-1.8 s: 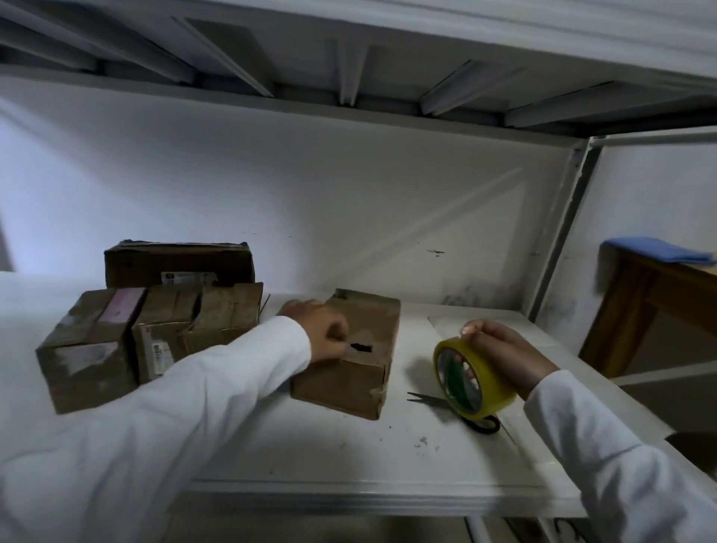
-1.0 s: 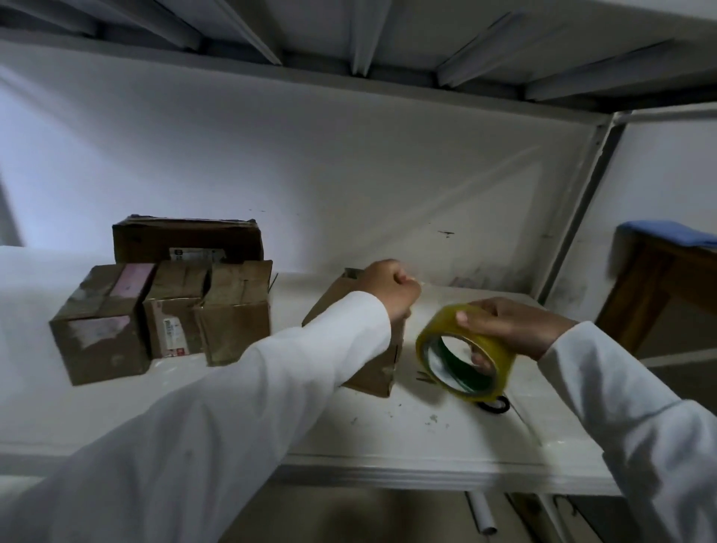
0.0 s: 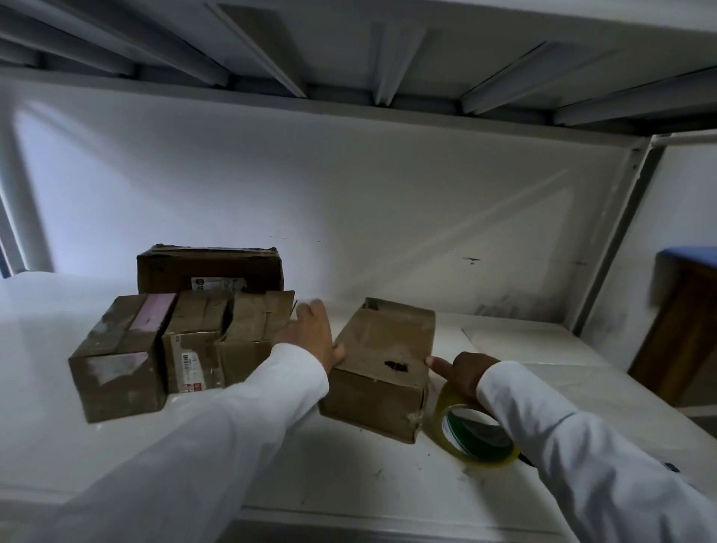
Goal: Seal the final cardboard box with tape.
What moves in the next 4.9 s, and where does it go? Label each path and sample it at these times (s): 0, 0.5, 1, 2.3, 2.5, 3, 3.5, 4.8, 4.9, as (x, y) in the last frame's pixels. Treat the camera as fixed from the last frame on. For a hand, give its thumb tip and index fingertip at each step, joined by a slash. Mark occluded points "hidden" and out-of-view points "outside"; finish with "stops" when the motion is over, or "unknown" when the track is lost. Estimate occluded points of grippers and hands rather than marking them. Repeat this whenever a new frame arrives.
yellow packing tape roll: (476, 427) (462, 431) (388, 306) (419, 353) (412, 356) (427, 407) (436, 436) (413, 440) (413, 443)
small cardboard box with 122 label: (380, 368) (383, 371) (388, 374) (404, 353) (400, 349) (410, 352) (416, 357) (399, 363) (401, 361)
left hand: (341, 341)/(317, 306) (375, 375)/(345, 327) (361, 339)/(345, 312) (374, 313)/(331, 328) (378, 327)/(339, 348) (374, 324)/(365, 352) (379, 324)/(365, 350) (364, 326)/(365, 367) (366, 326)/(368, 369)
right hand: (422, 354)/(455, 386) (423, 357)/(443, 389) (381, 273)/(375, 294) (409, 343)/(408, 355) (404, 337)/(414, 351) (397, 351)/(403, 375) (395, 376)/(399, 391) (400, 384)/(393, 407) (400, 388)/(394, 417)

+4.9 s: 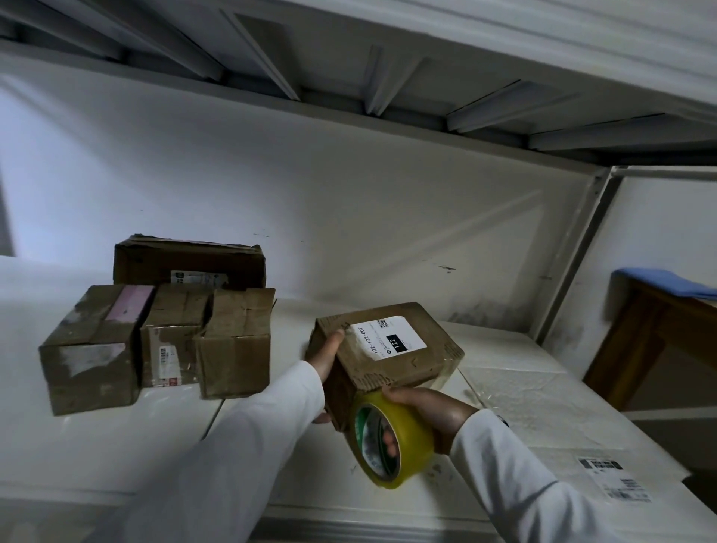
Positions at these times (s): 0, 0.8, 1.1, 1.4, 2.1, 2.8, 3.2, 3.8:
yellow packing tape roll: (389, 438) (403, 419) (399, 416) (397, 415) (403, 421) (396, 336) (372, 339) (392, 364)
small cardboard box with 122 label: (384, 358) (369, 332) (365, 324) (363, 331) (364, 311) (351, 361) (359, 378) (358, 341)
left hand: (347, 326)/(347, 368) (326, 332)/(345, 364) (320, 328)/(343, 360) (323, 328)/(337, 359) (310, 377)/(333, 357) (340, 391)/(335, 401) (350, 412)/(327, 307) (360, 364)/(325, 309)
right hand: (379, 385)/(372, 413) (393, 365)/(387, 393) (391, 362)/(386, 389) (389, 362)/(383, 388) (388, 369)/(390, 394) (402, 293)/(356, 318) (368, 289)/(341, 317) (360, 313)/(370, 347)

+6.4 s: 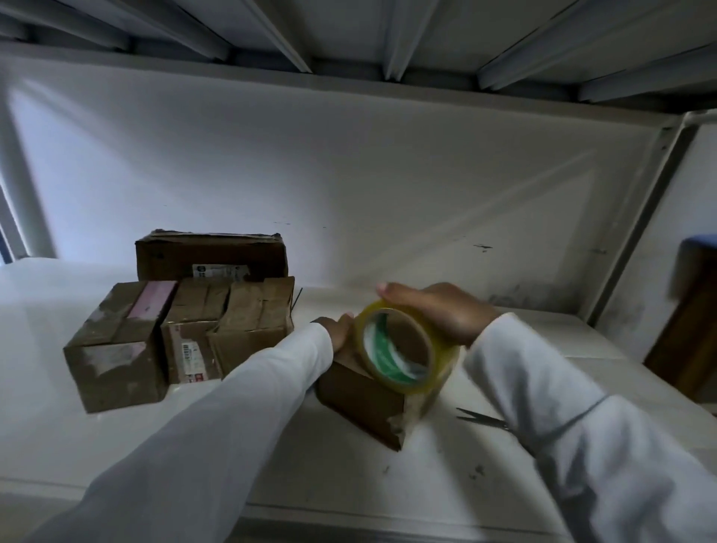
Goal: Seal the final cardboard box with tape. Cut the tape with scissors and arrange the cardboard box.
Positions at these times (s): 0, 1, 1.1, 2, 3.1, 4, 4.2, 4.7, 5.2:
yellow packing tape roll: (403, 346) (439, 318) (401, 310) (410, 408) (408, 407) (409, 413) stops
small cardboard box with 122 label: (379, 394) (396, 378) (404, 390) (395, 344) (400, 341) (397, 339) (398, 337) (403, 341) (400, 335)
black-handled scissors: (495, 423) (495, 423) (495, 423) (495, 423) (538, 439) (460, 345) (464, 354) (554, 527) (554, 527)
left hand: (347, 319)/(332, 336) (361, 315)/(359, 345) (352, 318)/(354, 332) (380, 358)/(310, 279) (375, 362)/(320, 282) (372, 366)/(322, 284) (372, 365)/(323, 284) (374, 366)/(325, 285) (378, 365)/(327, 286)
right hand: (376, 284)/(386, 316) (449, 286)/(451, 299) (403, 268)/(416, 286) (412, 362)/(410, 384) (527, 441)/(527, 433) (470, 356)/(465, 348) (477, 368)/(475, 360) (497, 397)/(498, 396) (384, 352)/(380, 354)

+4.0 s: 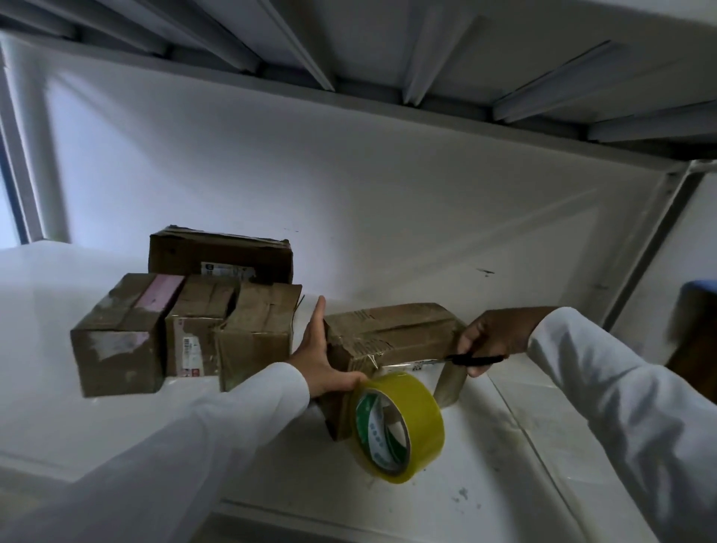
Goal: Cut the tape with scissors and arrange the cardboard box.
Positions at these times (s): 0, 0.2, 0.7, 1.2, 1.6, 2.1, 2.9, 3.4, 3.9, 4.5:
yellow packing tape roll: (398, 427) (399, 423) (396, 425) (397, 427) (384, 461) (473, 443) (456, 427) (419, 385) (429, 384) (461, 394)
small cardboard box with 122 label: (392, 353) (393, 352) (398, 357) (396, 351) (381, 351) (394, 368) (376, 325) (374, 312) stops
large flat cardboard box with shipping label: (222, 257) (222, 257) (222, 257) (222, 257) (222, 257) (222, 257) (222, 257) (219, 254) (237, 241) (304, 357)
black-handled scissors: (450, 360) (454, 367) (511, 502) stops
left hand: (366, 377)/(324, 292) (365, 376)/(325, 292) (367, 376)/(328, 293) (372, 377)/(330, 294) (362, 362)/(312, 296) (391, 349)/(345, 280) (399, 293)/(335, 290) (275, 248)/(268, 209) (277, 239)/(262, 208) (337, 248)/(323, 288)
right hand: (462, 376)/(458, 368) (468, 388)/(466, 380) (486, 420)/(487, 419) (379, 363)/(375, 365) (383, 401)/(380, 409) (462, 379)/(456, 386) (439, 369)/(435, 379) (412, 343)/(409, 348) (421, 340)/(418, 345) (464, 348)/(460, 352)

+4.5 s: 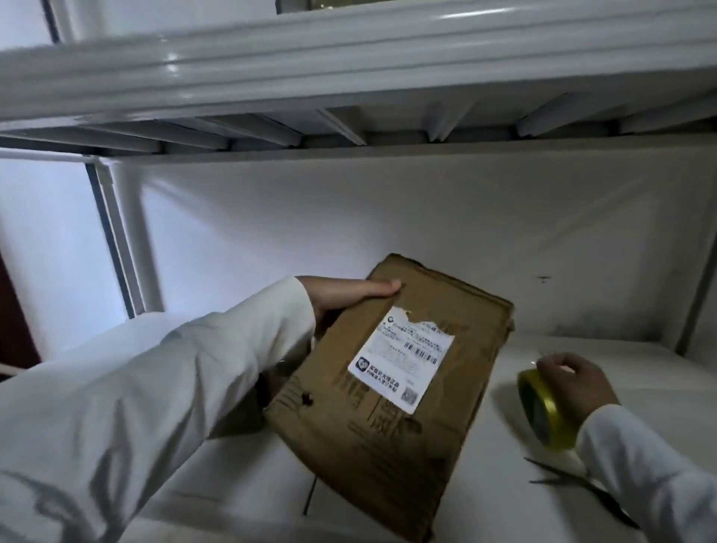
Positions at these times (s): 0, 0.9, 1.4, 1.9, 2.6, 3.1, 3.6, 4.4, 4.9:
yellow packing tape roll: (546, 408) (616, 443) (577, 397) (625, 515) outside outside outside outside (563, 455)
large flat cardboard box with shipping label: (392, 386) (480, 488) (480, 488) (480, 488) (480, 488) (461, 474) (459, 471) (461, 465) (445, 441)
left hand: (402, 285)/(393, 322) (589, 377)/(570, 385) (506, 321)/(506, 335) (357, 399)/(357, 415) (392, 476)/(368, 504) (425, 451)/(397, 451) (428, 454)/(387, 447) (443, 422)/(411, 369) (412, 403)/(389, 419)
right hand: (539, 361)/(535, 365) (585, 352)/(564, 368) (535, 352)/(557, 383) (526, 427)/(560, 460) (546, 510)/(594, 526) (511, 493)/(545, 505) (533, 504)/(561, 522) (509, 500)/(532, 510) (605, 434)/(560, 438)

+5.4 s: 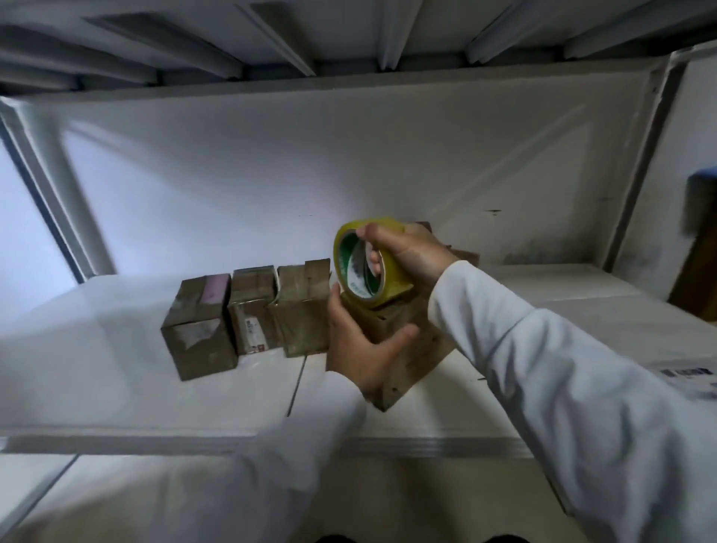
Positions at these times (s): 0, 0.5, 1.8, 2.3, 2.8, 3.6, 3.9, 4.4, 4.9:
yellow packing tape roll: (373, 262) (434, 335) (404, 318) (446, 368) (487, 417) (414, 260) (388, 257) (418, 353) (401, 355)
large flat cardboard box with shipping label: (406, 330) (388, 305) (429, 361) (434, 350) (429, 344) (414, 329) (414, 318) (400, 299) (408, 299)
left hand: (413, 315)/(343, 277) (380, 301)/(328, 276) (371, 328)/(363, 333) (374, 325)/(364, 313) (420, 360)/(426, 286) (359, 301)/(364, 323) (424, 315)/(353, 261) (390, 319)/(339, 268) (406, 302)/(364, 266)
right hand: (354, 230)/(366, 248) (383, 291)/(403, 293) (385, 281)/(393, 312) unknown

